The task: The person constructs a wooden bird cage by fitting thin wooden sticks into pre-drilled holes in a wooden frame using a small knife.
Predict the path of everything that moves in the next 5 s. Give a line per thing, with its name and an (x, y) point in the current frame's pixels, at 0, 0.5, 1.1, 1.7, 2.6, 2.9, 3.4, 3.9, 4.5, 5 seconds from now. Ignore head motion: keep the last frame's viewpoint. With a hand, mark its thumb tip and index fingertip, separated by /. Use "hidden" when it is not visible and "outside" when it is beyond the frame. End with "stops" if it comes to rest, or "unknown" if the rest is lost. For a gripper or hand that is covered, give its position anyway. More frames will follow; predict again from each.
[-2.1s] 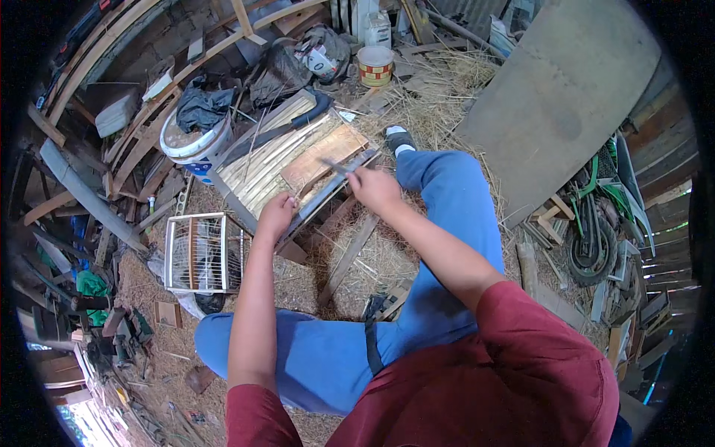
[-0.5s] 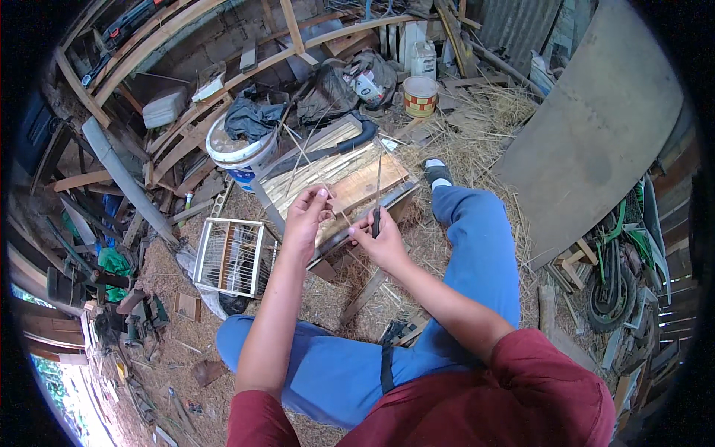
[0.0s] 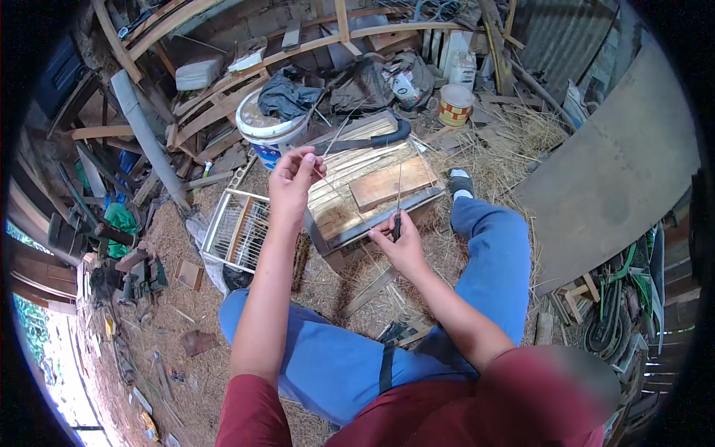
small knife with black handle: (399, 203) (403, 202) (403, 202) (391, 191) (359, 187) (352, 179) (364, 195) (345, 189) (370, 201) (348, 185)
thin wooden stick: (344, 199) (345, 199) (345, 195) (347, 177) (361, 176) (358, 180) (361, 183) (352, 184) (350, 180) (357, 186)
left hand: (311, 156)/(314, 149) (296, 153)/(299, 148) (296, 155)/(300, 153) (321, 155)/(324, 151) (347, 164)/(346, 160) (335, 166)/(337, 164) (339, 176)/(342, 173) (325, 175)/(328, 172) (324, 168)/(326, 165) (335, 174)/(335, 174)
right hand: (371, 232)/(389, 228) (375, 228)/(395, 225) (380, 225)/(394, 223) (390, 210)/(390, 214) (366, 205)/(373, 205) (361, 206)/(366, 200) (370, 214)/(374, 211) (352, 218)/(359, 215) (376, 221)/(381, 218) (354, 211)/(361, 214)

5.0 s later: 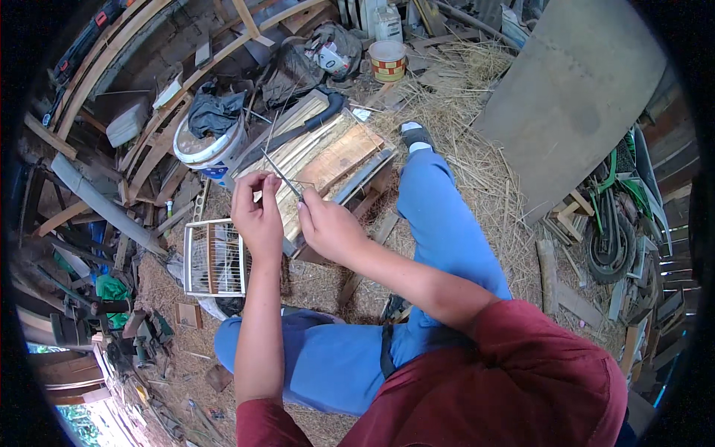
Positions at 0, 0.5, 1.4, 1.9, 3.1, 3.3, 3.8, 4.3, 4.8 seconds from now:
small knife with black handle: (287, 182) (297, 184) (298, 187) (316, 188) (305, 229) (323, 206) (356, 172) (339, 180) (336, 186)
thin wooden stick: (295, 181) (290, 183) (288, 187) (290, 183) (265, 181) (276, 182) (319, 198) (319, 199) (312, 204)
left hand: (268, 178)/(268, 177) (267, 180)/(267, 179) (261, 185)/(261, 181) (262, 181)/(262, 180) (213, 187)/(213, 188) (226, 187)/(225, 189) (276, 208)/(277, 209) (278, 209)/(278, 210) (283, 210)/(278, 211)
right hand: (301, 207)/(311, 206) (311, 208)/(319, 206) (311, 209)/(317, 209) (328, 207)/(332, 203) (320, 238)/(323, 235) (337, 218)/(343, 217) (364, 181)/(372, 182) (350, 193)/(358, 191) (350, 198)/(356, 196)

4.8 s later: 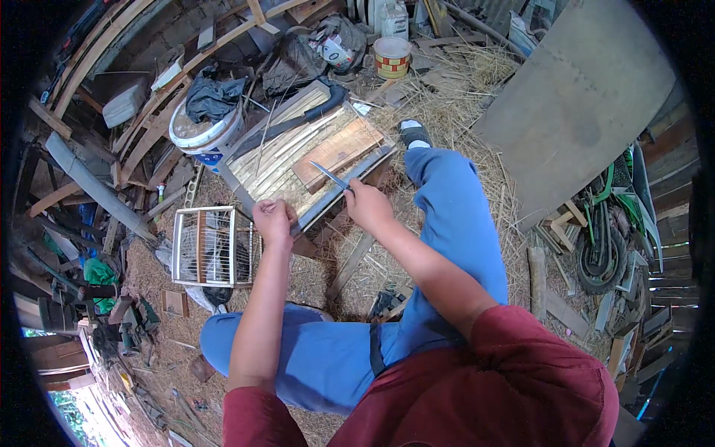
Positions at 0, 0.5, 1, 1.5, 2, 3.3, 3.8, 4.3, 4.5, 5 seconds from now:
small knife with black handle: (334, 179) (331, 171) (348, 145) (343, 147) (340, 159) (321, 184) (313, 189) (319, 184) (324, 177) (317, 195)
thin wooden stick: (308, 196) (325, 171) (323, 173) (325, 188) (325, 165) stops
left hand: (279, 199)/(273, 200) (308, 194)/(304, 197) (299, 200)/(297, 200) (307, 213)/(306, 220) (308, 193)/(306, 196) (309, 195)/(306, 200) (310, 194)/(306, 196) (308, 194)/(305, 196) stops
right hand: (347, 192)/(353, 190) (345, 180)/(351, 177) (359, 154)/(366, 156) (354, 157)/(360, 157) (352, 169)/(358, 167) (338, 189)/(346, 190) (332, 197)/(340, 196) (335, 191)/(345, 191) (339, 185)/(348, 186) (334, 200)/(343, 201)

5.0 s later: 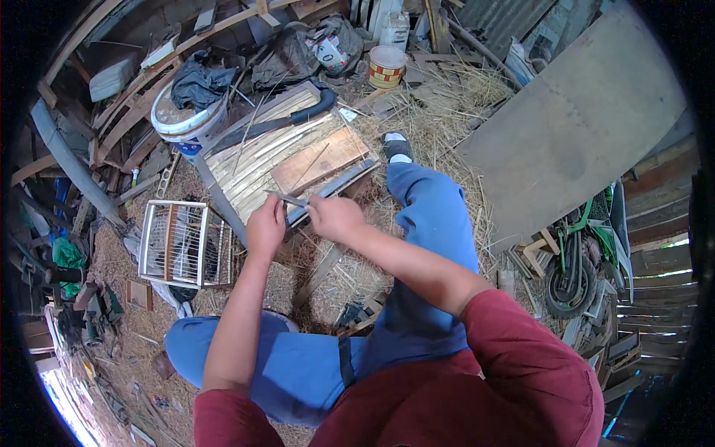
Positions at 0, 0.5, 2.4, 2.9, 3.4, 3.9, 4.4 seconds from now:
small knife with black handle: (294, 201) (301, 188) (298, 198) (306, 190) (326, 176) (346, 153) (334, 160)
right hand: (310, 209)/(319, 210) (317, 198)/(325, 199) (317, 202)/(326, 201) (326, 195)/(334, 194) (332, 188)/(339, 189) (345, 174)/(352, 177) (334, 185)/(343, 190)

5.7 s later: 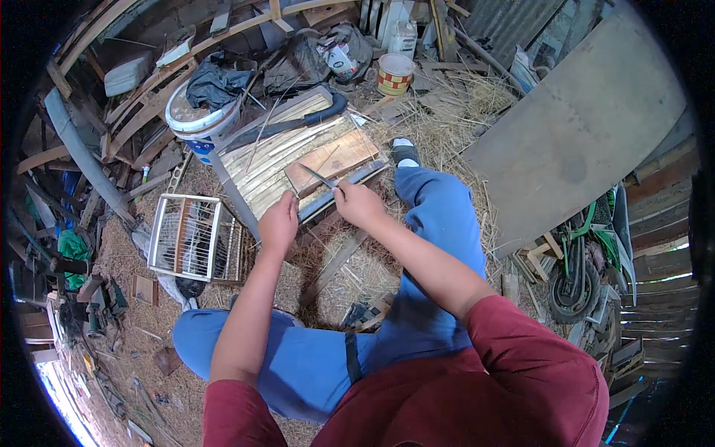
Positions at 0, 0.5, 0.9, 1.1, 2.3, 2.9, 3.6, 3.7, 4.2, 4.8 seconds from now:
small knife with black handle: (323, 179) (305, 192) (307, 194) (303, 195) (344, 163) (312, 182) (344, 160) (328, 179) (343, 162) (334, 171)
right hand: (337, 190)/(343, 194) (321, 203)/(329, 204) (324, 198)/(331, 199) (320, 202)/(328, 202) (347, 179)/(355, 183) (326, 196)/(334, 197) (349, 177)/(355, 179) (352, 175)/(359, 178) stops

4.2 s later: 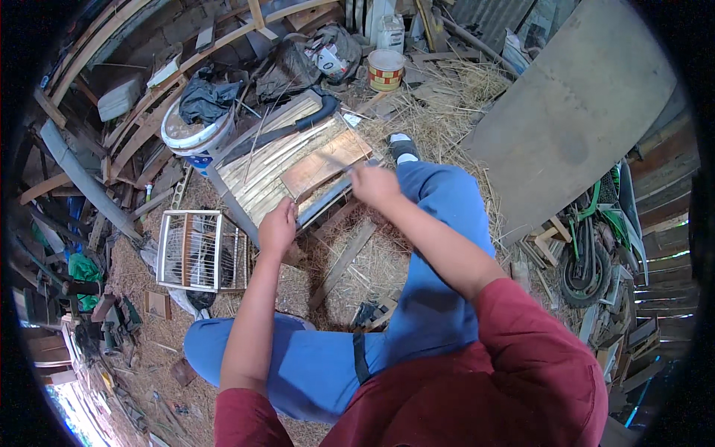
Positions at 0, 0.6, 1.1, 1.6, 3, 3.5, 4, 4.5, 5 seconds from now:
small knife with black handle: (338, 163) (331, 173) (353, 152) (312, 182) (329, 172) (347, 153) (337, 161) (301, 200) (303, 202)
right hand: (348, 178)/(357, 181) (350, 174)/(358, 175) (357, 163)/(363, 169) (324, 194)/(332, 194) (349, 171)/(357, 173) (357, 165)/(364, 169) (347, 172)/(354, 176) (314, 207)/(324, 209) (319, 204)/(328, 205)

